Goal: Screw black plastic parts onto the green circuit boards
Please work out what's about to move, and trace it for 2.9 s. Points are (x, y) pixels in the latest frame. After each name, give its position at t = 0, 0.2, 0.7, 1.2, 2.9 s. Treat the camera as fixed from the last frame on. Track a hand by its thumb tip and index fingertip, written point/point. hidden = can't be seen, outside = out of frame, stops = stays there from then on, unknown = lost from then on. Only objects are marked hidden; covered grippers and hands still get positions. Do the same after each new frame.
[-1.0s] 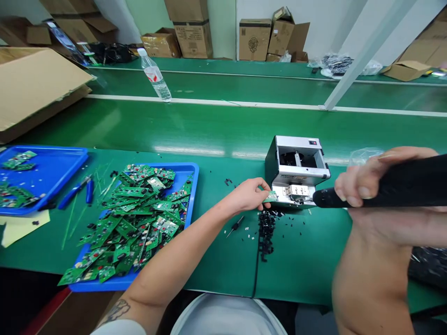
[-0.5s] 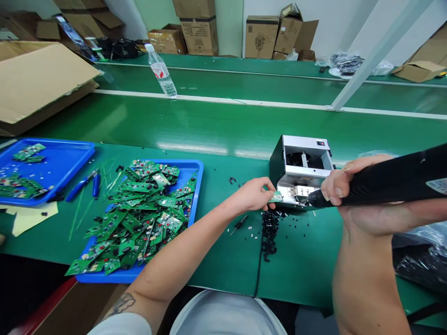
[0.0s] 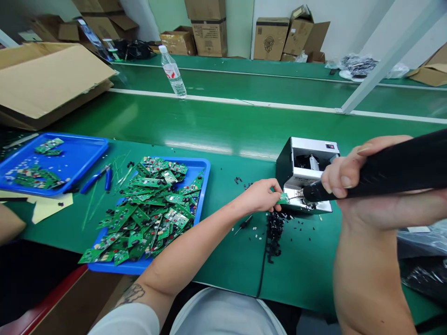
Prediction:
black electric screwdriver: (386, 169) (379, 162) (374, 160) (379, 155) (392, 186)

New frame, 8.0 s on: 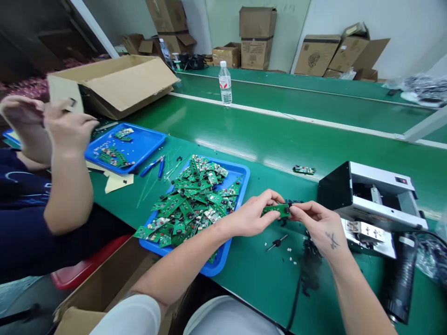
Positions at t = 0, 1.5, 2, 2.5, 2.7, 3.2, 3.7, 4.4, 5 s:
black electric screwdriver: (400, 277) (397, 274) outside hidden hidden outside outside outside outside
green circuit board: (277, 210) (322, 222) (322, 223) (323, 221) (324, 222) stops
small black plastic part: (288, 208) (333, 224) (333, 226) (333, 225) (334, 226) stops
left hand: (280, 212)/(285, 204) (327, 227)/(326, 220) (328, 227)/(324, 221) (329, 226)/(324, 221) (329, 226)/(325, 222) stops
right hand: (293, 209)/(292, 210) (385, 251)/(404, 253) outside unknown

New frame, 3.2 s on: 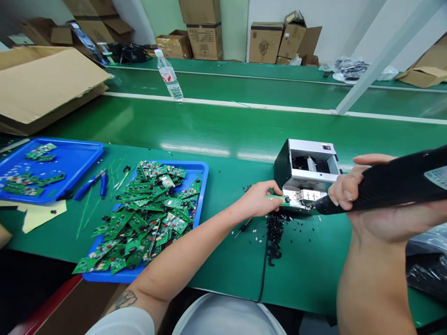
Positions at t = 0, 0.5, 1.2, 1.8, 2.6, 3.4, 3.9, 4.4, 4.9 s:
black electric screwdriver: (390, 184) (364, 157) (349, 156) (398, 183) (389, 180) (375, 176) (378, 212) (337, 228) (337, 225)
green circuit board: (280, 199) (280, 200) (281, 199) (281, 199) (280, 200) (280, 200) (264, 210) (256, 213) (254, 218)
left hand: (282, 201)/(281, 198) (282, 203)/(283, 198) (282, 202)/(283, 198) (282, 202)/(283, 198) (283, 203)/(283, 199) (283, 202)/(283, 199) (269, 210)/(274, 202) (263, 209)/(260, 206) (267, 213)/(265, 210)
right hand: outside/(359, 161) outside/(343, 137) outside/(319, 154) outside/(374, 171) outside/(353, 157) outside/(321, 174) (422, 197)/(369, 192) (342, 216)/(345, 216) (289, 262)/(294, 264)

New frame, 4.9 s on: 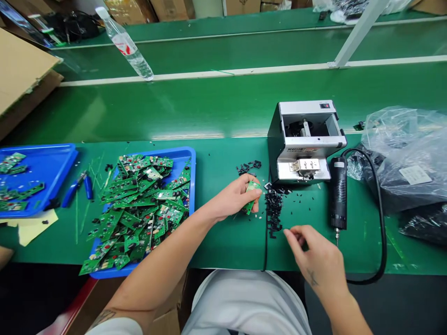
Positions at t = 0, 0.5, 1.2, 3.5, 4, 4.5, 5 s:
black electric screwdriver: (339, 194) (339, 194) (339, 194) hidden (437, 124) (413, 123) hidden
green circuit board: (251, 197) (261, 204) (275, 224) (277, 176) stops
left hand: (264, 190)/(262, 188) (267, 201)/(267, 202) (280, 225)/(288, 224) (277, 173)/(277, 172) stops
right hand: (290, 233)/(296, 233) (287, 228)/(289, 229) (299, 232)/(293, 234) unknown

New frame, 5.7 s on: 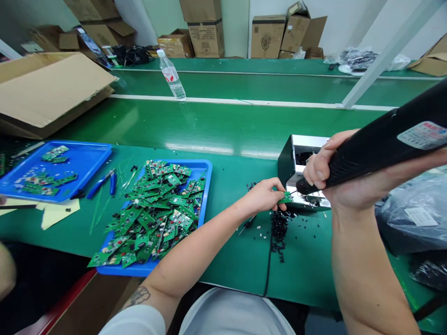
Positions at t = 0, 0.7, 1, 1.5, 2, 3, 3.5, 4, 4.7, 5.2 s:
black electric screwdriver: (377, 147) (410, 173) (407, 175) (394, 168) (390, 163) hidden hidden hidden (331, 211) (331, 211)
green circuit board: (285, 197) (286, 197) (286, 198) (285, 198) (286, 198) (253, 147) (251, 139) stops
green circuit board: hidden hidden hidden hidden hidden hidden hidden hidden (231, 209) (244, 224)
small black plastic part: hidden hidden hidden hidden hidden hidden hidden hidden (251, 206) (252, 223)
left hand: (284, 196)/(284, 195) (284, 196)/(284, 195) (283, 196)/(283, 196) (283, 196)/(284, 195) (283, 196)/(283, 195) (255, 155)/(255, 147) (178, 183)/(175, 170) (158, 178)/(163, 176) (230, 205)/(232, 212) (242, 219)/(243, 219)
right hand: outside/(329, 151) outside/(368, 168) outside/(363, 168) unknown

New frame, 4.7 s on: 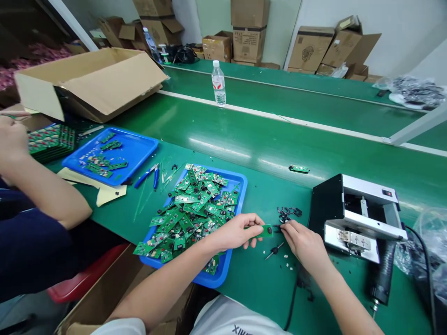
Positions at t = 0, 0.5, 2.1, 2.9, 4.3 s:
black electric screwdriver: (383, 270) (383, 270) (404, 271) outside outside
green circuit board: (264, 231) (274, 248) (316, 236) (319, 235) (321, 236)
small black plastic part: (277, 228) (281, 249) (323, 236) (325, 235) (326, 236)
left hand: (266, 228)/(263, 233) (275, 245)/(273, 243) (317, 231)/(315, 232) stops
right hand: (283, 233)/(284, 228) (290, 253)/(285, 247) (394, 254)/(383, 247) outside outside/(412, 210)

